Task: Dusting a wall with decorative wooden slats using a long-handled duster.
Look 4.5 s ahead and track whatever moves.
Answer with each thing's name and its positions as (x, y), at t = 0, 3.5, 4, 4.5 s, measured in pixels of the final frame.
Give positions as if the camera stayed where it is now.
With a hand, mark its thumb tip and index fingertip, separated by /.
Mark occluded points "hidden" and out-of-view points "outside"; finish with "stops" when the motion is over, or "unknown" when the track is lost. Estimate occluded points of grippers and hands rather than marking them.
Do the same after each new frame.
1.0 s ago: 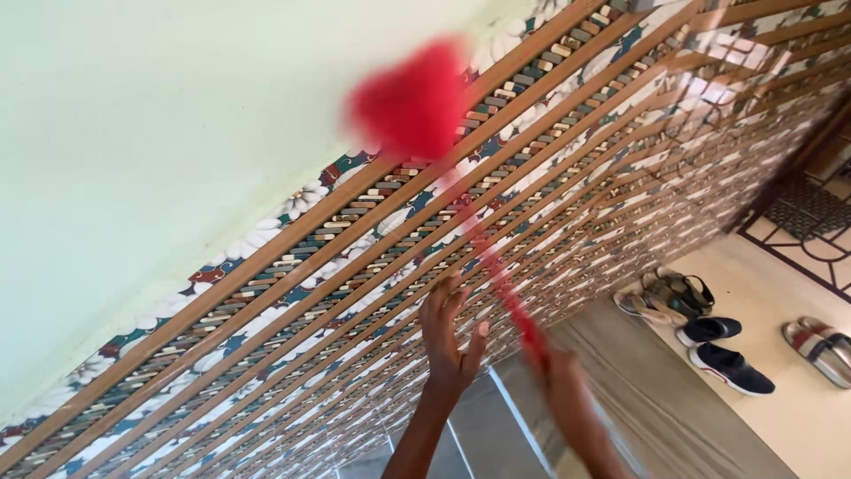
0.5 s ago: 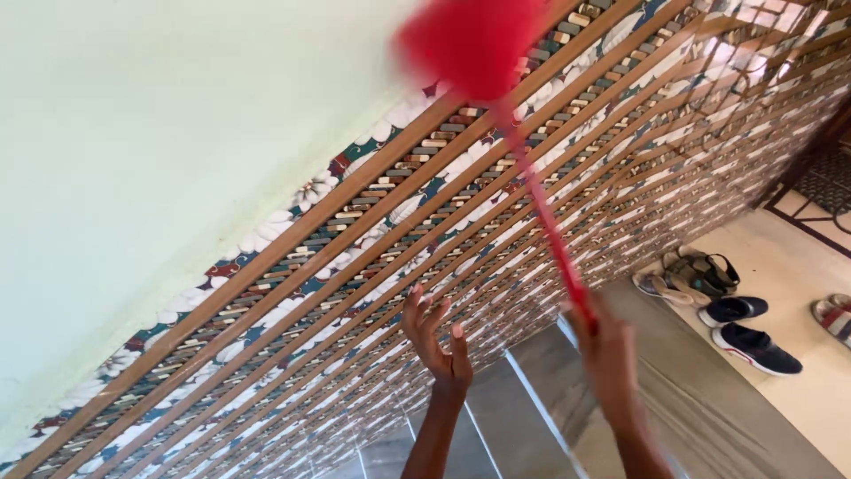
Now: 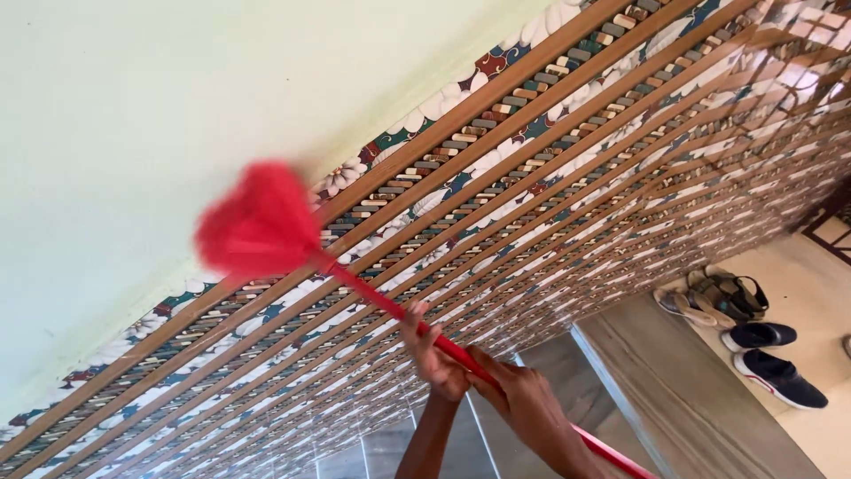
red long-handled duster: (388, 307) (108, 138) (255, 306) (365, 242)
left hand: (446, 365)/(441, 314) (264, 327)/(245, 315) unknown
right hand: (475, 377)/(474, 349) (136, 203)/(123, 149) (274, 334)/(265, 298) (356, 272)/(359, 252)

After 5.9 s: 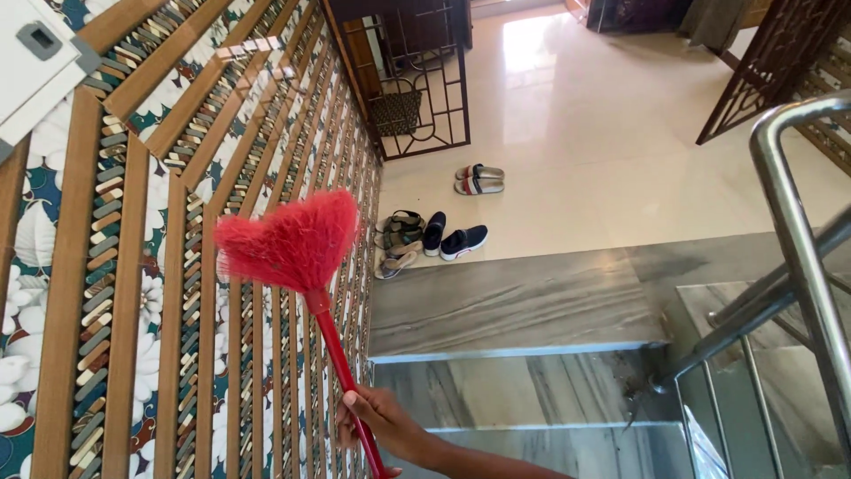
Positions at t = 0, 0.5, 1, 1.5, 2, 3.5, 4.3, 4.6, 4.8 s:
red long-handled duster: (343, 375) (345, 392) (303, 396) outside (227, 477) (262, 288) (279, 272) outside outside
left hand: (344, 427)/(337, 423) (339, 459)/(337, 430) (345, 413)/(350, 398) (302, 478)/(294, 464) (309, 474)/(309, 460) (306, 474)/(295, 446) outside outside outside
right hand: (353, 391)/(345, 418) (370, 449)/(357, 457) (364, 430)/(355, 400) outside/(375, 461) outside/(325, 469) (335, 346)/(322, 317) (342, 334)/(338, 330) outside outside/(278, 475)

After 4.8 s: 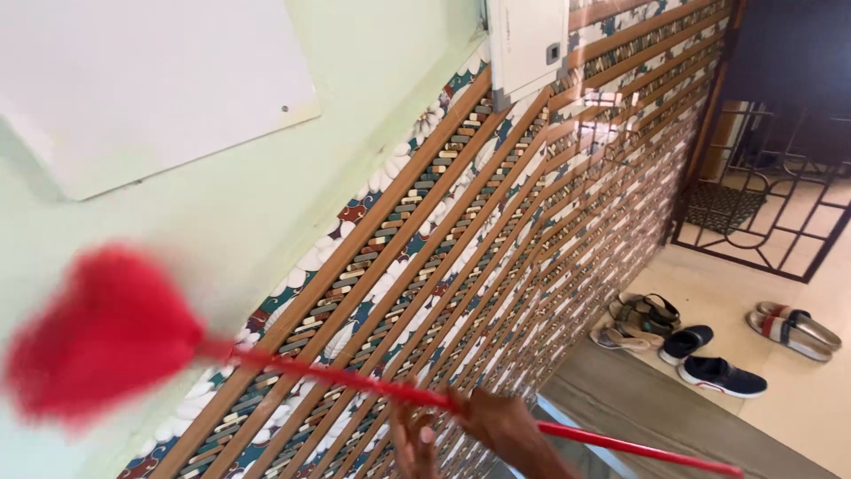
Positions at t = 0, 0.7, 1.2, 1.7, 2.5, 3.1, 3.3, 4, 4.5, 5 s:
red long-handled duster: (362, 383) (514, 111) (504, 89) (474, 109) (414, 1) outside (335, 52) outside outside outside
left hand: (424, 420)/(391, 383) (485, 417)/(460, 379) (513, 386)/(499, 364) (472, 284)/(446, 269) (427, 136)/(430, 124) (418, 125)/(412, 109) (382, 171)/(392, 158) (205, 224)/(147, 192) (172, 171)/(150, 153) (325, 42)/outside
right hand: (451, 426)/(446, 398) (516, 126)/(489, 122) (512, 95)/(488, 98) (473, 128)/(483, 100) (419, 60)/(429, 17) (391, 5)/outside (362, 125)/(357, 76) (107, 165)/(62, 88) (57, 79)/outside outside

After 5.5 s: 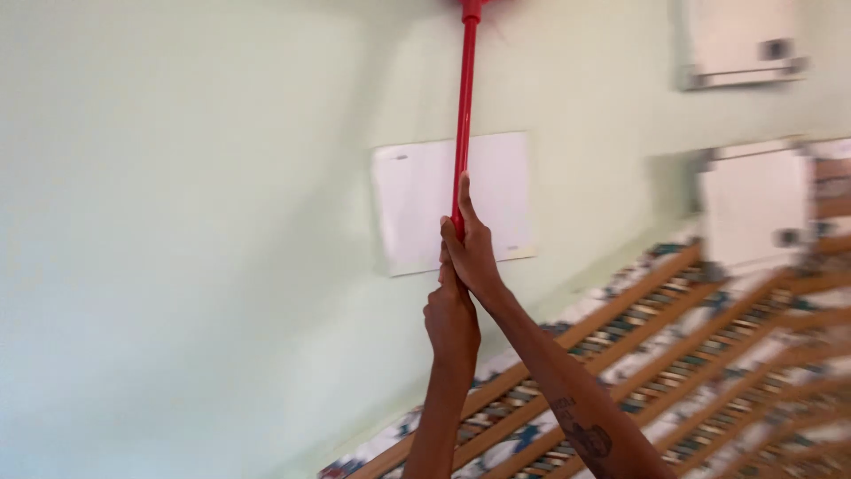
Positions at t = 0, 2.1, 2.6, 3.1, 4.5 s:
red long-handled duster: (461, 160) outside outside outside outside
left hand: (459, 283)/(442, 250) outside outside outside unknown
right hand: (443, 221)/(470, 172) outside unknown

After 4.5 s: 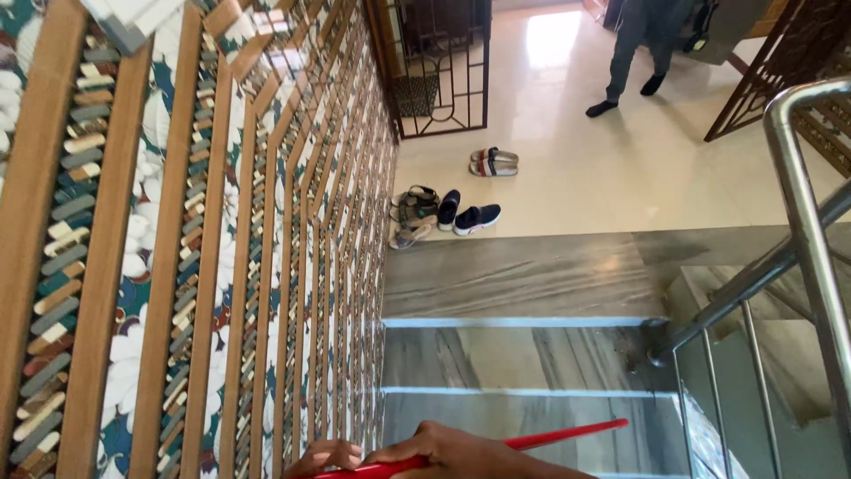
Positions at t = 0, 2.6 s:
red long-handled duster: (372, 471) (253, 291)
right hand: outside/(365, 464) (369, 280)/(344, 263)

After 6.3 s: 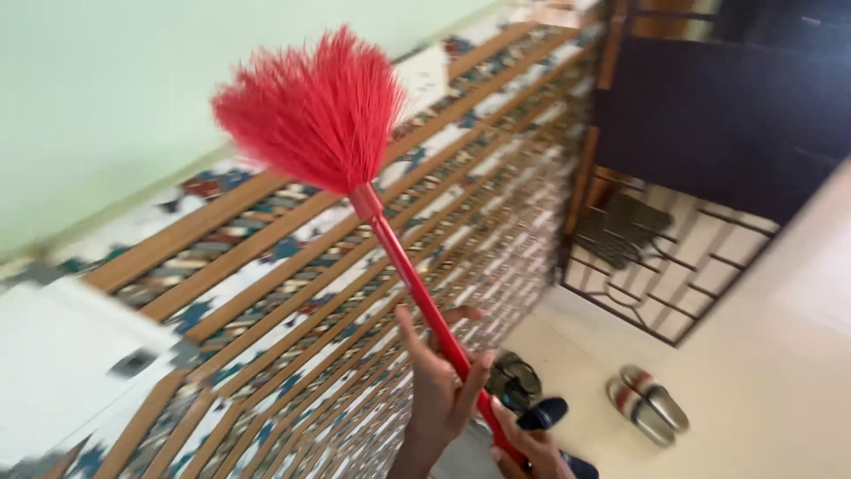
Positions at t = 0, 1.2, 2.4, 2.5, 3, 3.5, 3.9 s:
red long-handled duster: (432, 317) (378, 275) (338, 301) (352, 295) (465, 224) (360, 299) (329, 317)
left hand: (480, 350)/(404, 300) (426, 297)/(389, 278) (418, 321)/(353, 321) (431, 321)/(369, 316) (524, 266)/(498, 234) (422, 334)/(352, 336) (400, 348)/(350, 335)

